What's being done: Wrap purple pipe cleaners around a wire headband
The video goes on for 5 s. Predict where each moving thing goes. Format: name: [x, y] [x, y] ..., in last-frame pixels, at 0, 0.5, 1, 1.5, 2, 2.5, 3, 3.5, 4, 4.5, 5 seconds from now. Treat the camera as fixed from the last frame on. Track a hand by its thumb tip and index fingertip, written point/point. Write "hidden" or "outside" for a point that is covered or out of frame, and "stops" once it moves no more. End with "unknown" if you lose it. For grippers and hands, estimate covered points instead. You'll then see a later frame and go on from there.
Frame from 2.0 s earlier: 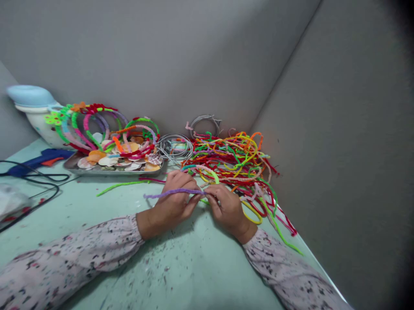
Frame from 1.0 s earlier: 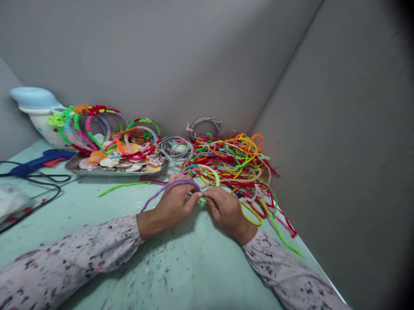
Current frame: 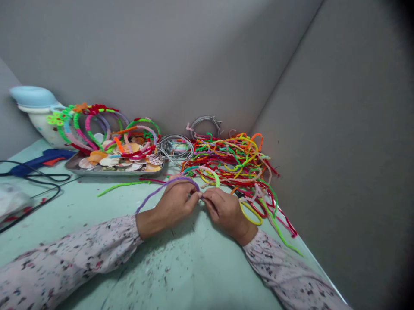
purple pipe cleaner: [169, 182] [179, 174] [176, 173] [172, 172] [177, 168] [175, 166] [188, 164] [188, 159] [195, 159] [192, 178] [186, 212]
partly wrapped multicolor wire headband: [206, 169] [206, 173] [206, 170] [205, 165] [206, 158] [206, 158] [207, 158] [205, 163] [210, 161] [208, 166] [205, 171]
left hand: [201, 192]/[197, 199] [202, 192]/[204, 190] [198, 192]/[207, 191] [197, 191]/[208, 191] [201, 191]/[205, 191] [200, 190]/[203, 191] [198, 191]/[202, 191] [197, 193]/[201, 194] [196, 187]/[199, 174] [194, 187]/[203, 191] [195, 190]/[209, 185]
right hand: [206, 201]/[201, 198] [212, 194]/[208, 190] [212, 195]/[207, 191] [212, 195]/[208, 192] [210, 196]/[207, 193] [210, 196]/[206, 193] [210, 196]/[205, 193] [209, 198]/[204, 195] [216, 189]/[212, 187] [221, 186]/[218, 184] [217, 187]/[213, 184]

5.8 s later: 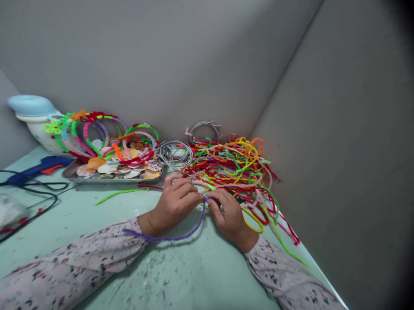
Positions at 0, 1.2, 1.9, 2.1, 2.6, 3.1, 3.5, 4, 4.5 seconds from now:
purple pipe cleaner: [173, 239] [174, 190] [173, 183] [174, 181] [175, 181] [176, 177] [179, 175] [176, 174] [176, 178]
partly wrapped multicolor wire headband: [202, 183] [203, 178] [202, 179] [202, 177] [204, 172] stops
left hand: [201, 198]/[202, 199] [202, 200]/[200, 200] [201, 199]/[196, 202] [201, 199]/[195, 204] [202, 198]/[196, 203] [201, 197]/[197, 202] [200, 197]/[202, 199] [199, 198]/[206, 196] [200, 197]/[206, 197]

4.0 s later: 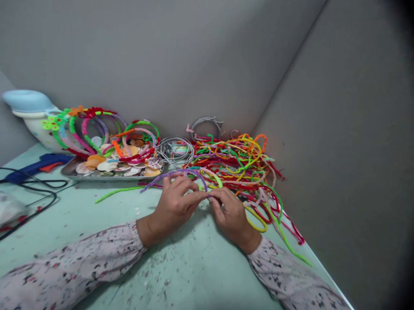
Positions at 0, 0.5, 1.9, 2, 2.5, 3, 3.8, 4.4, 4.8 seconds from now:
purple pipe cleaner: [177, 171] [176, 176] [183, 174] [183, 173] [186, 170] [194, 170] [201, 198] [178, 232] [176, 236]
partly wrapped multicolor wire headband: [206, 171] [207, 168] [209, 164] [209, 164] [209, 166] [211, 166] [210, 174] [205, 181] [204, 181]
left hand: [200, 196]/[208, 195] [202, 195]/[208, 196] [202, 197]/[203, 197] [201, 197]/[204, 197] [202, 197]/[203, 198] [196, 191]/[198, 175] [200, 204]/[212, 210] [201, 195]/[206, 193] [204, 199]/[204, 196]
right hand: [212, 200]/[208, 197] [212, 199]/[208, 197] [211, 201]/[206, 197] [212, 201]/[206, 197] [211, 201]/[206, 197] [217, 195]/[212, 192] [222, 191]/[218, 187] [213, 199]/[207, 195] [213, 200]/[207, 197]

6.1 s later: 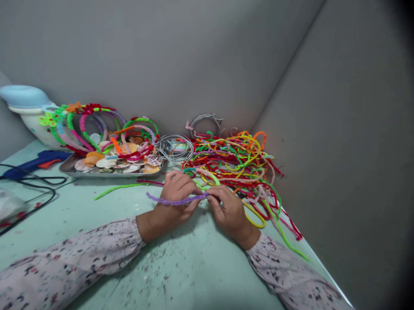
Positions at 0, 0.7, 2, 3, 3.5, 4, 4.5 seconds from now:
purple pipe cleaner: [177, 202] [179, 190] [175, 177] [178, 174] [172, 175] [175, 172] [173, 171]

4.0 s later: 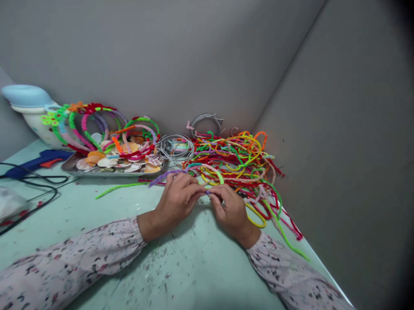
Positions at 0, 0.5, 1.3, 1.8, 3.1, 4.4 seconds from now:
purple pipe cleaner: [176, 171] [175, 170] [183, 169] [190, 161] [196, 168] [180, 215]
left hand: [203, 192]/[205, 191] [204, 192]/[204, 191] [202, 192]/[204, 192] [202, 194]/[203, 195] [187, 180]/[188, 169] [202, 191]/[201, 189]
right hand: [213, 196]/[207, 193] [213, 195]/[208, 192] [213, 196]/[207, 192] [212, 197]/[207, 193] [221, 188]/[217, 185] [214, 195]/[208, 191]

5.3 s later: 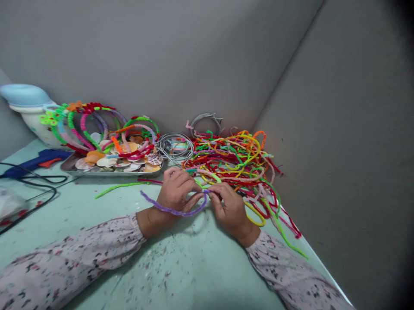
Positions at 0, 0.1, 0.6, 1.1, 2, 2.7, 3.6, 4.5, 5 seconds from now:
purple pipe cleaner: [177, 213] [177, 210] [176, 197] [177, 187] [178, 175] [176, 176] [179, 172] [177, 171] [179, 168]

